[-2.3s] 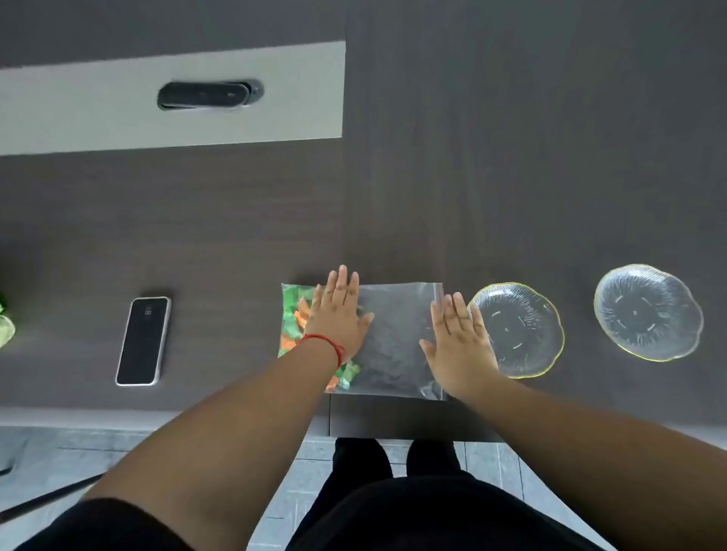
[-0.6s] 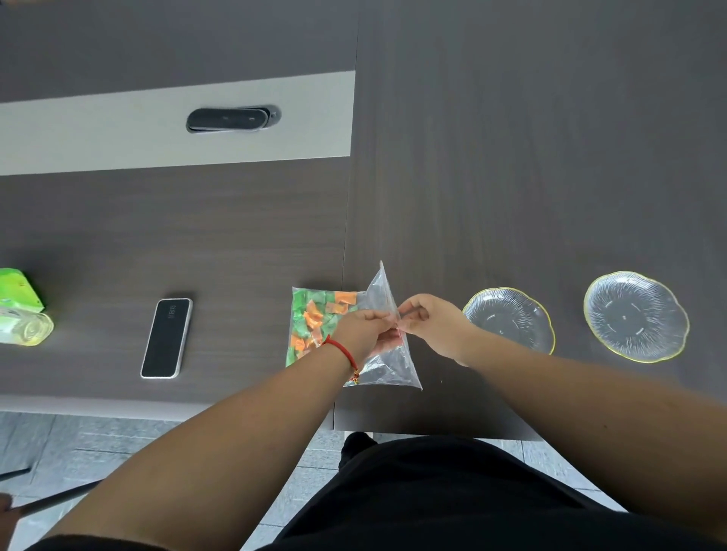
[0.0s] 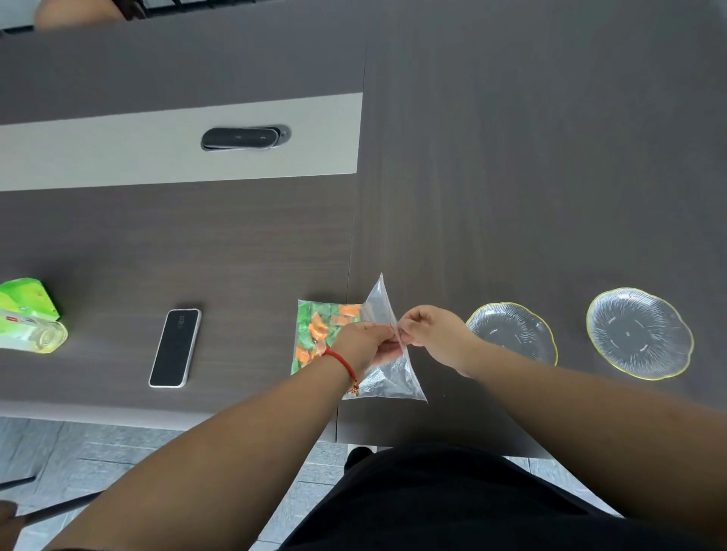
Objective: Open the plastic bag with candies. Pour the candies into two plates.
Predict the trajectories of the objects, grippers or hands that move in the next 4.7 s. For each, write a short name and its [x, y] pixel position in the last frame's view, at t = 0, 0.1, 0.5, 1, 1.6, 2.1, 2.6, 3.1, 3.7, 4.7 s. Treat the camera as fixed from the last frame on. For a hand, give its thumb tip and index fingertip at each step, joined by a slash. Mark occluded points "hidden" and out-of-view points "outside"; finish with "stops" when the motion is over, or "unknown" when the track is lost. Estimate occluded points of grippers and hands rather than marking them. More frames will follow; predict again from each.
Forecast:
clear plastic zip bag: [358, 343] [358, 343] [357, 343] [362, 344] [363, 334] [366, 337] [383, 283] [450, 297] [471, 327] [486, 315]
left hand: [396, 334]/[403, 334] [395, 333]/[401, 336] [395, 331]/[392, 338] [337, 315]/[337, 323] [362, 289]/[357, 290] [349, 293]/[358, 286] [431, 375]/[377, 327] [339, 321]/[344, 329] [368, 284]/[378, 288] [397, 253]/[410, 261]
right hand: [404, 323]/[400, 330] [403, 325]/[400, 331] [403, 325]/[403, 332] [447, 321]/[452, 327] [400, 353]/[396, 316] [382, 290]/[356, 297] [391, 223]/[364, 191] [515, 228]/[506, 209] [548, 346]/[553, 339] [571, 317]/[563, 321]

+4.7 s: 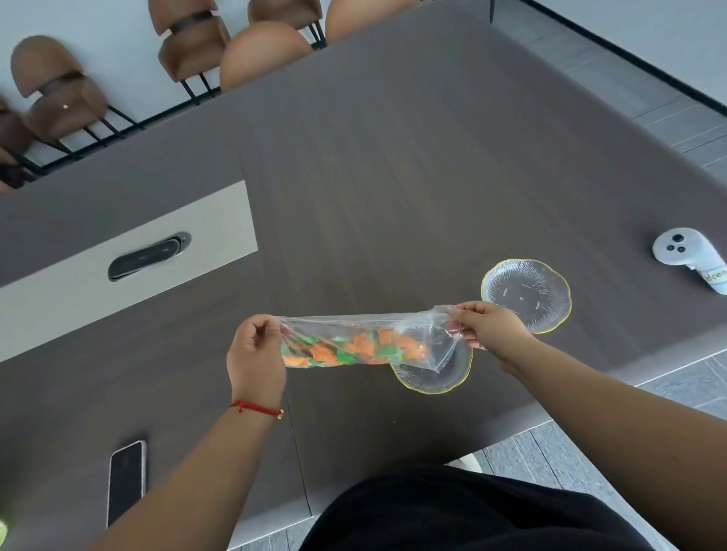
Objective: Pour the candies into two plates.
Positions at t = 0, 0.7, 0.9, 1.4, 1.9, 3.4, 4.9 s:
clear plastic zip bag: [369, 341] [370, 339] [368, 339] [366, 340] [360, 342] [346, 343] [505, 261]
left hand: [272, 321]/[281, 324] [271, 322]/[282, 325] [266, 322]/[278, 325] [267, 318]/[279, 321] [254, 323]/[266, 324] [231, 337]/[245, 338] [412, 219]/[426, 219]
right hand: [450, 310]/[448, 315] [451, 312]/[447, 316] [448, 308]/[446, 313] [447, 315]/[444, 317] [440, 315]/[439, 319] [435, 311]/[435, 316] [612, 250]/[606, 247]

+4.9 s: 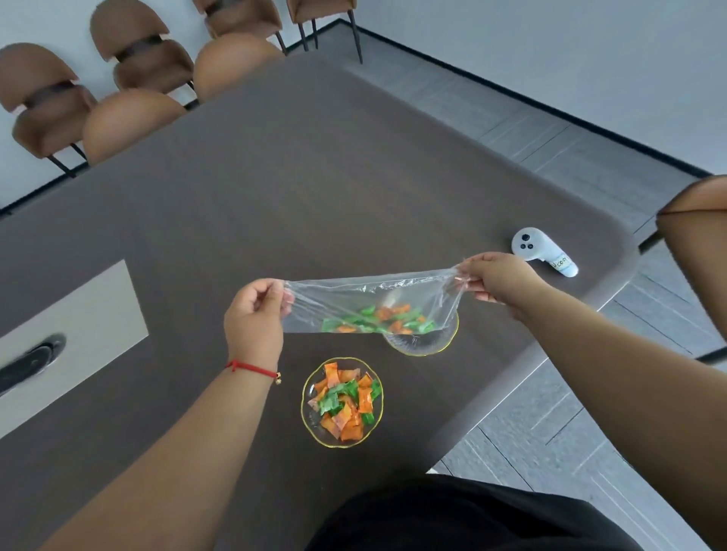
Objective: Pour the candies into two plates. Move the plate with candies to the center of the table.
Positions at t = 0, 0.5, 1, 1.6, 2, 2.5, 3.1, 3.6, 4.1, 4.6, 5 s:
clear plastic zip bag: [373, 304] [381, 301] [379, 295] [382, 286] [394, 271] [403, 268] [395, 268] [334, 258] [320, 260] [331, 282] [332, 290]
left hand: [273, 286]/[284, 284] [314, 240]/[328, 242] [319, 229]/[330, 232] [352, 207]/[362, 211] [387, 179]/[391, 189] [394, 170]/[397, 181] [382, 165]/[386, 176] [237, 229]/[247, 229] [250, 312]/[256, 312] [279, 366]/[286, 339] [286, 386]/[290, 352]
right hand: [463, 271]/[458, 269] [475, 288]/[471, 287] [464, 284]/[463, 286] [465, 289]/[462, 290] [475, 289]/[471, 289] [488, 288]/[482, 287] [482, 285]/[475, 288] [422, 247]/[424, 250] [387, 239]/[389, 238] [397, 269]/[394, 268] [398, 272]/[410, 276]

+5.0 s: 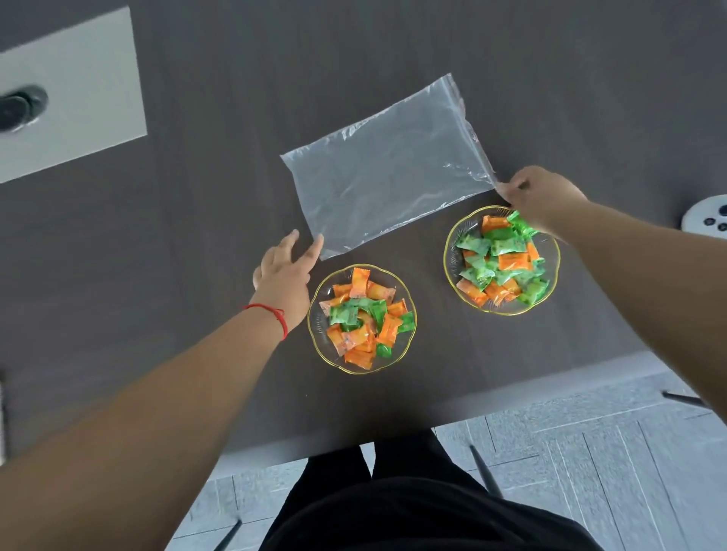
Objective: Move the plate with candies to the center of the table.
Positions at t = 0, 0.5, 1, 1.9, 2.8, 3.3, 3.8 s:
clear plastic zip bag: [390, 168] [386, 189] stops
gold-rimmed glass plate: [362, 318] [363, 319] [335, 306] [56, 231] [28, 77] [68, 79] [61, 79]
gold-rimmed glass plate: [501, 260] [494, 265] [458, 267] [216, 165] [133, 44] [153, 50] [141, 53]
left hand: [297, 273]/[314, 233] [316, 316]/[320, 317] [283, 311]/[292, 310] [20, 259]/[16, 254] [23, 117]/[20, 110] [57, 108]/[60, 111] [46, 109]/[51, 113]
right hand: [501, 183]/[510, 194] [516, 224]/[517, 230] [491, 229]/[488, 245] [256, 122]/[265, 140] [179, 40]/[184, 49] [192, 48]/[200, 57] [174, 41]/[191, 61]

